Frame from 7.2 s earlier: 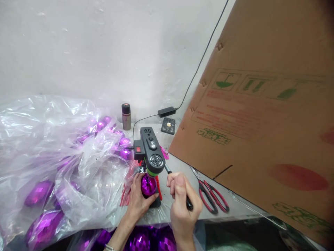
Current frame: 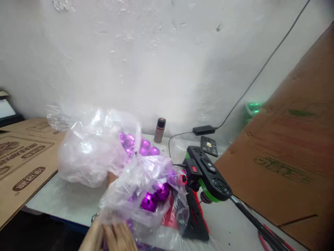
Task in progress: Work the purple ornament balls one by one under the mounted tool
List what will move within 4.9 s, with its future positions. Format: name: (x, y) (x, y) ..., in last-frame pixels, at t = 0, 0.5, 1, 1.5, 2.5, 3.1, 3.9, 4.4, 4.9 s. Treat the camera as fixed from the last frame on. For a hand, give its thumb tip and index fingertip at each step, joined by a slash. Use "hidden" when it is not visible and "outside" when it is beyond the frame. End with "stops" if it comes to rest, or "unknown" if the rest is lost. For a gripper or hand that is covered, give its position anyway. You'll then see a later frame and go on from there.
clear plastic bag of purple balls: (138, 188) (124, 182) (127, 188) (122, 187) (121, 191) (126, 192) (124, 196) stops
purple twist tie: hidden hidden hidden hidden hidden (110, 184) (109, 187) (118, 175) (119, 171)
right hand: (94, 247)/(100, 219) (106, 199)/(99, 194) unknown

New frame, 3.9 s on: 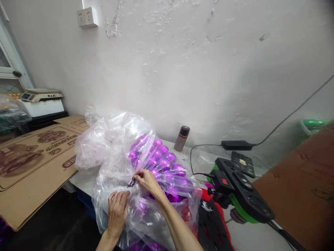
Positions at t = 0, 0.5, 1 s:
purple twist tie: (131, 183) (140, 174) (142, 170)
left hand: (126, 196)/(130, 193) (127, 196)/(135, 193) (131, 191)/(137, 187)
right hand: (131, 176)/(133, 178) (136, 167)/(138, 166) (141, 162)/(144, 165)

